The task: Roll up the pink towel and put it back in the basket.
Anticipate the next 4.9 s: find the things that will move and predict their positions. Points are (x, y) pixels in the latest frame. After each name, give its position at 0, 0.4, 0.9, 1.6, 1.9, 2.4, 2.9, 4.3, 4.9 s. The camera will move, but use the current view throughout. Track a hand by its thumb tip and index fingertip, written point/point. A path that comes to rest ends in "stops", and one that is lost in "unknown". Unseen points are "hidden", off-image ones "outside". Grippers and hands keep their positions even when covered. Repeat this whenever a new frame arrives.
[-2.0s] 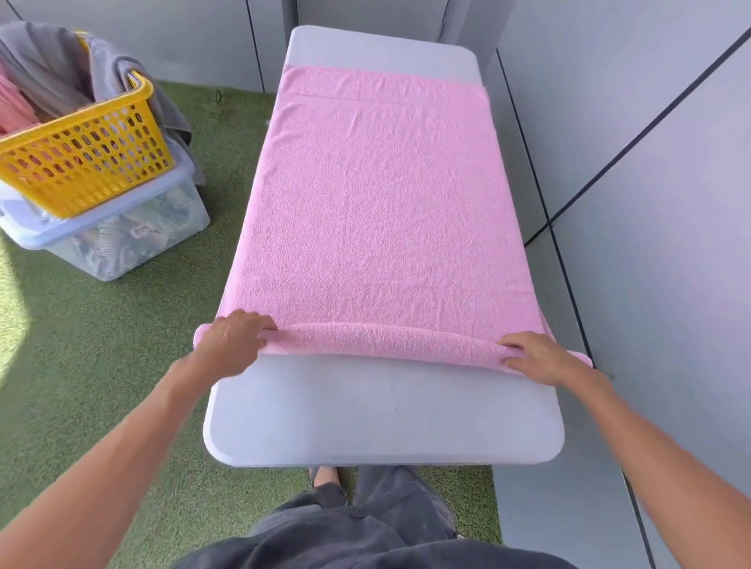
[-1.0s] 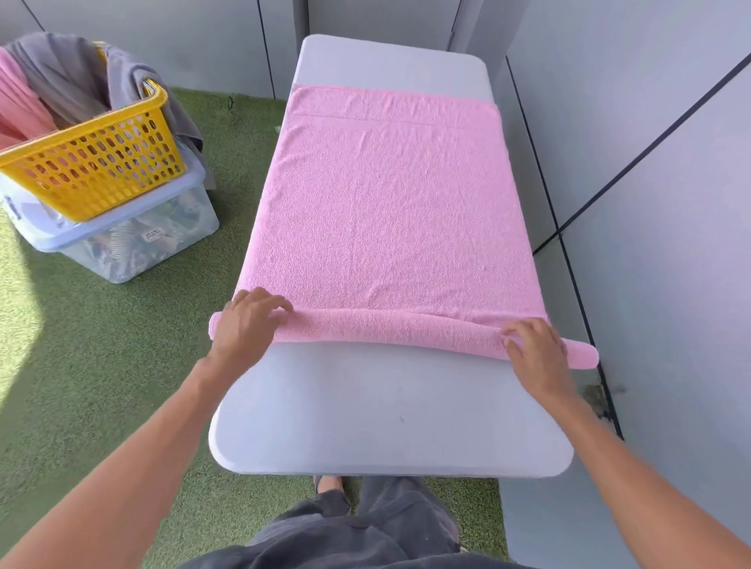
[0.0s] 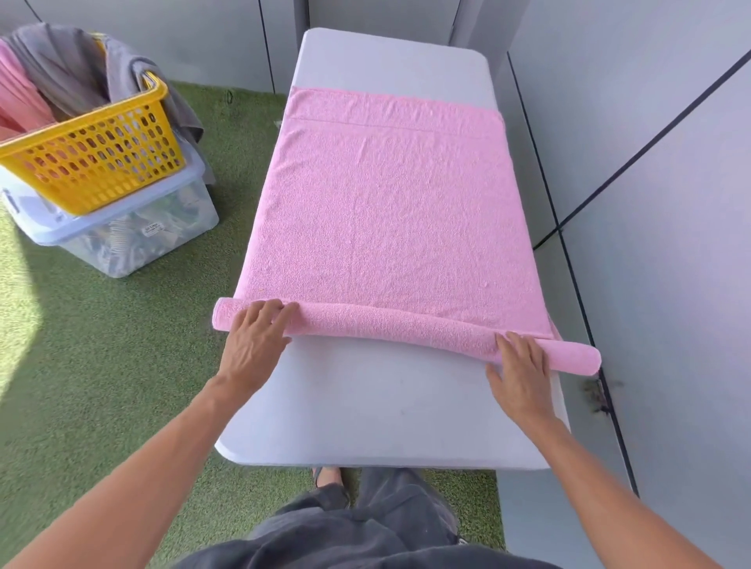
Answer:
pink towel: (393, 223) (395, 229) (393, 228) (394, 235) (393, 246) (391, 249) (392, 247) (393, 262) (394, 277)
left hand: (281, 352)/(287, 313) (278, 329)/(288, 311) (287, 344)/(295, 321) (291, 347)/(295, 325) (292, 338)/(298, 310) (299, 346)/(313, 324) (292, 358)/(297, 321) (298, 351)/(305, 322) (306, 358)/(311, 330)
right hand: (490, 373)/(500, 343) (506, 356)/(503, 336) (496, 360)/(497, 339) (502, 366)/(496, 339) (506, 354)/(500, 335) (503, 372)/(501, 353) (496, 371)/(501, 339) (486, 361)/(488, 334) (483, 370)/(481, 340)

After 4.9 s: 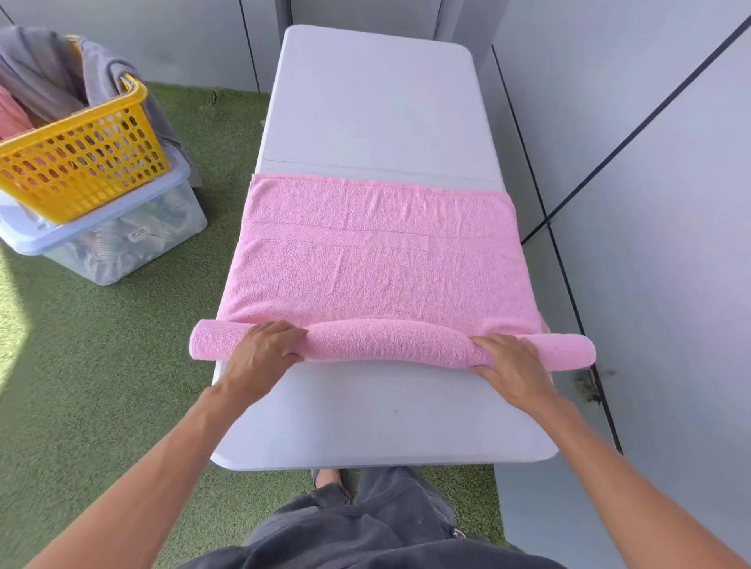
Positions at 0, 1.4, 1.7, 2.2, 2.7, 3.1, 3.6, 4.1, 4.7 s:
pink towel: (383, 276) (390, 307) (390, 314) (390, 320) (390, 326) (389, 324) (389, 337) (386, 352) (389, 316)
left hand: (297, 361)/(301, 332) (301, 336)/(312, 316) (309, 361)/(310, 329) (300, 379)/(310, 333) (308, 360)/(304, 321) (301, 323)/(307, 302) (308, 338)/(305, 323) (296, 355)/(300, 332) (281, 328)/(270, 303)
right hand: (474, 366)/(472, 336) (472, 346)/(477, 319) (464, 373)/(469, 341) (468, 369)/(469, 332) (463, 359)/(466, 320) (468, 336)/(470, 311) (464, 349)/(468, 322) (465, 366)/(460, 334) (491, 347)/(509, 322)

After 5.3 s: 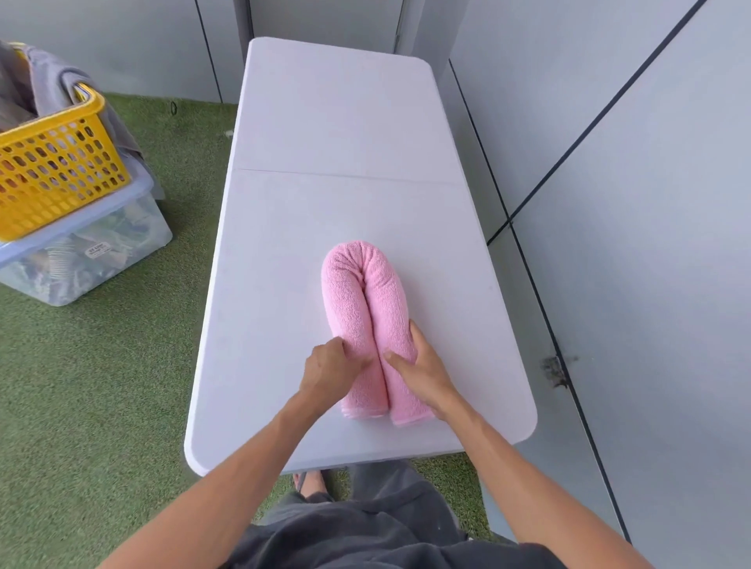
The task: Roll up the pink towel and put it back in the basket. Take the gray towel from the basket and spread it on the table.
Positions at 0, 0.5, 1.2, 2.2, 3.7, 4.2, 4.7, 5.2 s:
pink towel: (368, 323) (385, 334) (392, 336) outside outside outside outside outside
left hand: (370, 356)/(346, 364) (386, 382)/(360, 369) (389, 388)/(367, 374) outside outside outside outside outside
right hand: (385, 352)/(407, 319) (412, 363)/(430, 325) (379, 415)/(428, 340) outside/(55, 300) outside (28, 186)/(15, 170) (14, 102)/(16, 101) (28, 34)/(28, 32)

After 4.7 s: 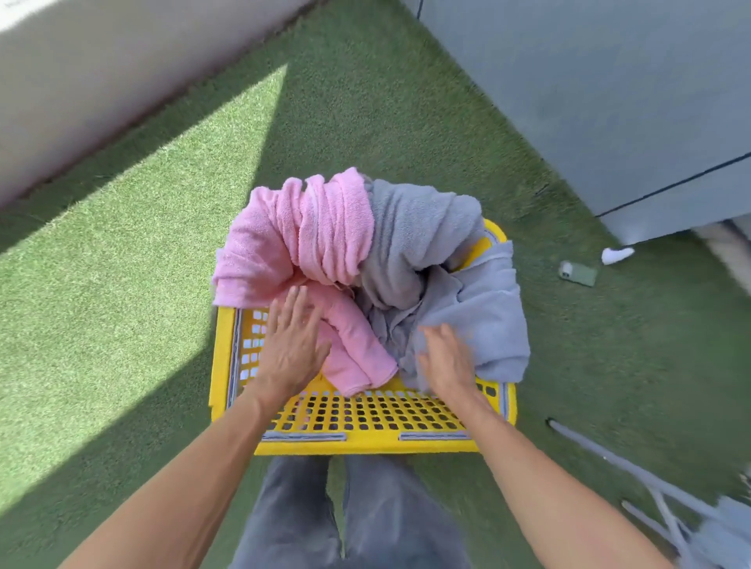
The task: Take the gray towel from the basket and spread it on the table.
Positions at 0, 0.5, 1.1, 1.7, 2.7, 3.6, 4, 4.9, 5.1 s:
gray towel: (475, 319) (470, 323) (481, 329) (694, 330) outside outside outside outside outside
left hand: (326, 345)/(316, 309) (462, 333)/(464, 314) (529, 296)/(512, 297) outside unknown
right hand: (422, 354)/(423, 335) (527, 326)/(528, 306) (529, 304)/(529, 303) outside unknown

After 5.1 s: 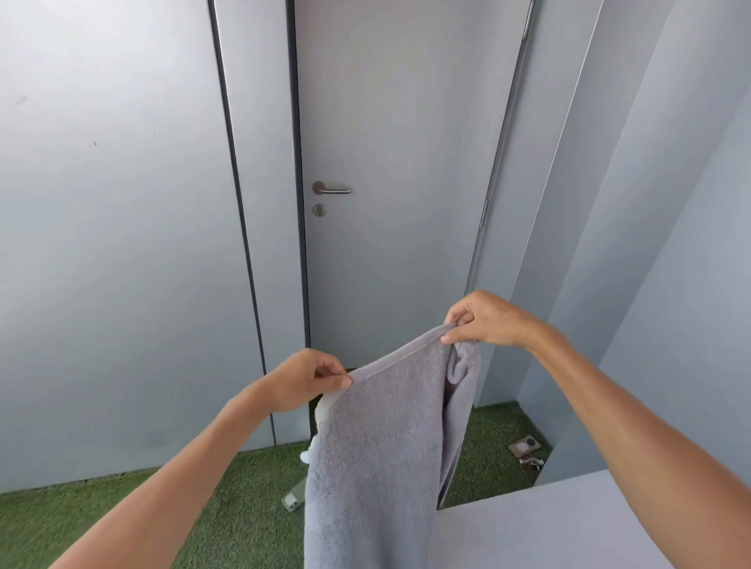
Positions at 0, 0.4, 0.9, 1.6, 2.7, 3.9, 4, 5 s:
gray towel: (381, 458) (393, 451) (366, 463) (367, 525) (515, 486) (544, 512) (550, 524) outside
left hand: (353, 381)/(350, 387) (399, 364)/(393, 370) (379, 372)/(368, 378) (340, 434)/(312, 445) (423, 516)/(421, 511) outside outside outside
right hand: (441, 342)/(446, 339) (411, 363)/(416, 360) (420, 375)/(406, 351) (462, 426)/(453, 415) (630, 464)/(627, 464) (718, 528)/(713, 526) (736, 546)/(732, 545) outside

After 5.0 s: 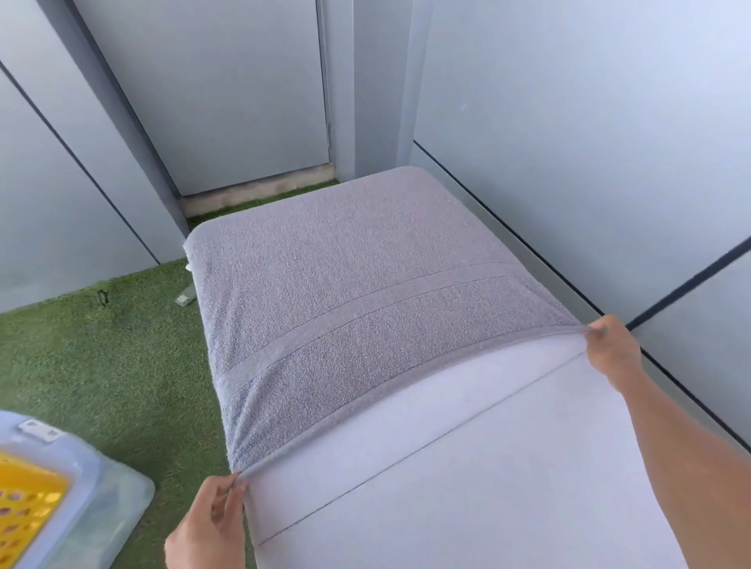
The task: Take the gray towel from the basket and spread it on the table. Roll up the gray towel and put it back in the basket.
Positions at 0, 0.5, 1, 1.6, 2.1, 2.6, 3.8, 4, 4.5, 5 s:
gray towel: (364, 299) (424, 388) outside outside outside outside outside outside outside outside
left hand: (246, 478)/(248, 484) outside outside outside outside outside outside outside outside outside
right hand: (592, 334)/(594, 343) (702, 441)/(706, 456) outside outside outside outside outside outside outside outside

